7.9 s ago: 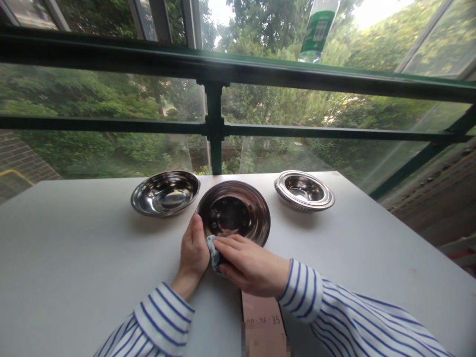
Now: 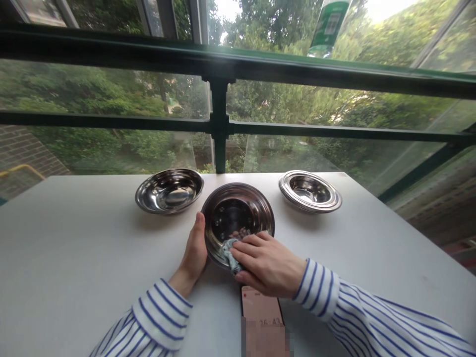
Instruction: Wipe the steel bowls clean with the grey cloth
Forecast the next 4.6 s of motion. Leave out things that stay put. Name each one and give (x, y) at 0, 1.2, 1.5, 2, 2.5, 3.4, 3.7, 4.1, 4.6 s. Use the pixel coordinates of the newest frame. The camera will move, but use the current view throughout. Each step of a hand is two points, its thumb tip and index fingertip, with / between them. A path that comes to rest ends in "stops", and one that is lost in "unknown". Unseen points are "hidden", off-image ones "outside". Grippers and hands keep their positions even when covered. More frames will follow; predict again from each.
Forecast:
grey cloth: (231, 254) (255, 234) (228, 258) (233, 252) (225, 257) (241, 253) (213, 249) (241, 210) (219, 258)
right hand: (236, 276)/(230, 254) (258, 246)/(252, 237) (240, 280)/(227, 262) (236, 269)/(229, 251) (236, 276)/(226, 254) (246, 263)/(238, 258) (220, 257)/(208, 244) (243, 222)/(238, 217) (222, 262)/(210, 258)

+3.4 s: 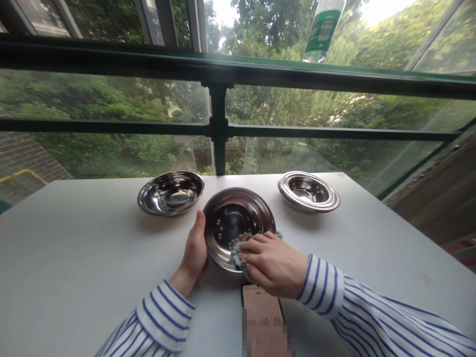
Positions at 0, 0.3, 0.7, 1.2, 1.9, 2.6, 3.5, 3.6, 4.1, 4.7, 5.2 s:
round steel bowl: (239, 230) (239, 225) (237, 228) (236, 225) (242, 235) (238, 227) (238, 219) (238, 219) (238, 219) (242, 227) (242, 227)
grey cloth: (241, 254) (214, 251) (241, 212) (219, 260) (246, 210) (270, 234) (240, 245) (240, 247) (252, 244) (246, 263) (244, 262)
left hand: (203, 210)/(225, 205) (201, 211)/(223, 210) (204, 211)/(221, 205) (200, 212)/(219, 207) (210, 210)/(226, 205) (212, 214)/(222, 213) (236, 230)/(248, 224) (241, 234)/(246, 225) (249, 235)/(247, 224) (219, 238)/(220, 230) (219, 239)/(222, 231)
right hand: (246, 264)/(239, 260) (220, 258)/(208, 246) (243, 223)/(238, 218) (222, 263)/(211, 260) (251, 220)/(244, 217) (265, 211)/(254, 209) (260, 263)/(240, 255) (261, 264)/(243, 248) (257, 250)/(252, 221) (264, 279)/(242, 270) (252, 282)/(245, 275)

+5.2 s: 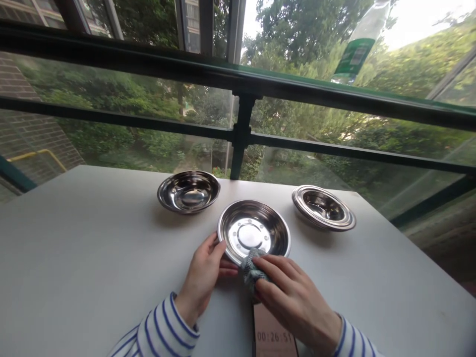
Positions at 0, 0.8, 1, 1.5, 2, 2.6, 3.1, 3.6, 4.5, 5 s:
round steel bowl: (254, 234) (252, 233) (250, 231) (252, 232) (246, 223) (247, 223) (247, 221) (245, 221) (244, 228) (247, 233)
grey cloth: (253, 270) (254, 259) (252, 261) (257, 259) (238, 243) (244, 244) (243, 241) (248, 244) (267, 248) (269, 254)
left hand: (229, 242)/(231, 235) (229, 242)/(232, 240) (227, 241)/(230, 240) (223, 237)/(226, 236) (229, 241)/(226, 244) (229, 241)/(228, 244) (232, 242)/(235, 247) (224, 237)/(227, 240) (221, 241)/(219, 240) (222, 243)/(220, 245)
right hand: (259, 292)/(253, 283) (253, 286)/(240, 271) (251, 285)/(239, 270) (258, 283)/(245, 269) (236, 264)/(227, 254) (239, 263)/(231, 256) (236, 261)/(230, 255) (246, 264)/(238, 256) (270, 268)/(257, 255) (274, 275)/(261, 261)

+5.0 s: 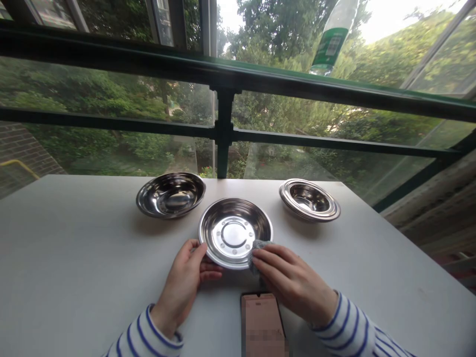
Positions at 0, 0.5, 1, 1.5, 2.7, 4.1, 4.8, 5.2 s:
round steel bowl: (236, 233) (235, 233) (237, 236) (239, 239) (240, 239) stops
grey cloth: (259, 252) (268, 242) (267, 254) (265, 267) (277, 243) (224, 208) (210, 224) (211, 222)
left hand: (211, 246)/(210, 247) (211, 246)/(208, 247) (211, 246)/(208, 248) (212, 246)/(209, 250) (213, 244)/(212, 249) (219, 239)/(217, 245) (220, 235)/(219, 241) (220, 233)/(218, 240)
right hand: (265, 272)/(252, 259) (276, 261)/(262, 249) (279, 271)/(263, 259) (280, 279)/(263, 267) (282, 245)/(268, 240) (223, 211)/(221, 216) (214, 228)/(210, 233) (214, 229)/(210, 233)

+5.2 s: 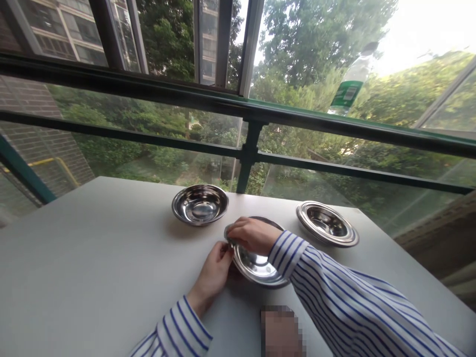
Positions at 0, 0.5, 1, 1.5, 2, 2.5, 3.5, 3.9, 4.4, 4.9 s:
round steel bowl: (261, 257) (260, 247) (254, 248) (255, 242) stops
grey cloth: (230, 234) (228, 245) (279, 264) (273, 259) (283, 254) (296, 254) (310, 268) (310, 276) (305, 258) (303, 254)
left hand: (239, 246)/(236, 252) (223, 240)/(234, 247) (227, 241)/(227, 246) (271, 268)/(257, 243) (271, 239)/(264, 228) (289, 225)/(277, 221) (291, 244)/(291, 234) (310, 240)/(298, 253) (306, 231)/(302, 247) (307, 234)/(310, 234)
right hand: (232, 241)/(228, 245) (233, 251)/(228, 258) (270, 249)/(260, 248) (280, 236)/(273, 235) (306, 237)/(297, 237) (307, 265)/(304, 227) (343, 249)/(326, 237) (342, 269)/(327, 260) (320, 258)/(317, 238) (298, 268)/(312, 235)

